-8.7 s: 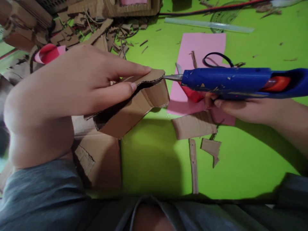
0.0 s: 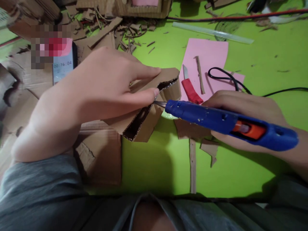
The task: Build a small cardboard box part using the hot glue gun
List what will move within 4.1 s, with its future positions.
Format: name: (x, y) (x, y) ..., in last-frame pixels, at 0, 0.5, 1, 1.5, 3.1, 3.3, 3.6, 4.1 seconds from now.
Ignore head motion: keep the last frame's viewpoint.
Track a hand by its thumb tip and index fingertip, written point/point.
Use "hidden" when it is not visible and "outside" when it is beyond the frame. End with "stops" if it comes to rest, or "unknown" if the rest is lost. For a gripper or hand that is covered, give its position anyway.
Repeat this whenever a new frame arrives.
brown cardboard box part: hidden hidden (145, 104) (159, 85) (158, 94) (152, 115) (150, 126) (149, 127)
blue hot glue gun: (226, 124) (225, 125) (289, 42) (223, 61) (220, 64) stops
right hand: (199, 134)/(191, 121) (204, 137)/(197, 121) (243, 77)/(236, 64) (216, 75)/(223, 51) (176, 81)/(171, 50) (165, 94)/(153, 68) (156, 105)/(140, 90) (157, 106)/(139, 92)

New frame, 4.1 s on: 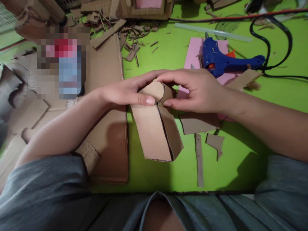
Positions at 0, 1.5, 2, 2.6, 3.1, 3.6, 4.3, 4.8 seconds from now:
brown cardboard box part: (156, 122) (156, 122) (155, 122) (155, 123) (156, 122) (156, 121) (145, 114) (142, 109)
left hand: (156, 109)/(175, 85) (160, 106)/(172, 93) (160, 110)/(175, 88) (161, 106)/(177, 85) (164, 104)/(176, 85) (157, 105)/(172, 76) (168, 97)/(164, 60) (162, 90)/(159, 54)
right hand: (164, 101)/(145, 89) (165, 102)/(149, 87) (164, 102)/(146, 89) (163, 103)/(145, 90) (164, 101)/(147, 87) (165, 101)/(148, 86) (160, 101)/(152, 85) (160, 102)/(153, 83)

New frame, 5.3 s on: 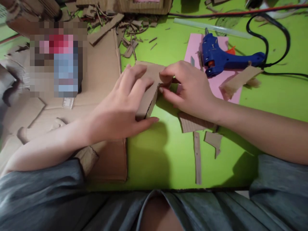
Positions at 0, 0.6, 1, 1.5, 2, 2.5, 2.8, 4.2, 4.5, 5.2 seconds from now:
brown cardboard box part: (145, 89) (146, 83) (146, 83) (146, 83) (146, 81) (149, 76) (152, 72) (159, 76) (172, 83) (152, 126)
left hand: (148, 113)/(155, 79) (144, 114)/(158, 81) (142, 115)/(161, 79) (148, 116)/(160, 79) (142, 109)/(160, 80) (146, 102)/(159, 76) (150, 96)/(159, 73) (158, 102)/(166, 31) (158, 92)/(159, 40) unknown
right hand: (160, 88)/(158, 83) (160, 87)/(159, 84) (161, 87)/(159, 84) (160, 86)/(158, 83) (158, 86)/(160, 81) (162, 82)/(163, 77) (162, 83)/(166, 75) (177, 71)/(175, 57) (190, 69)/(182, 50) (161, 103)/(148, 86)

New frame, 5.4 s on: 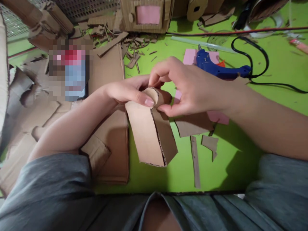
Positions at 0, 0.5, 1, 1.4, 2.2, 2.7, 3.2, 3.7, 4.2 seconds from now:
brown cardboard box part: (152, 126) (153, 128) (152, 127) (152, 127) (154, 124) (160, 121) (170, 112) (170, 109) (168, 113)
left hand: (158, 109)/(166, 99) (159, 109)/(166, 103) (160, 111)/(163, 99) (163, 107)/(162, 98) (162, 101)/(166, 95) (165, 99)/(166, 86) (165, 87)/(162, 73) (163, 83)/(157, 90) (156, 120)/(157, 101)
right hand: (159, 103)/(144, 86) (159, 108)/(150, 91) (156, 110)/(150, 93) (157, 105)/(144, 91) (156, 104)/(146, 85) (157, 101)/(146, 85) (159, 91)/(161, 93) (177, 111)/(155, 96) (176, 114)/(155, 103)

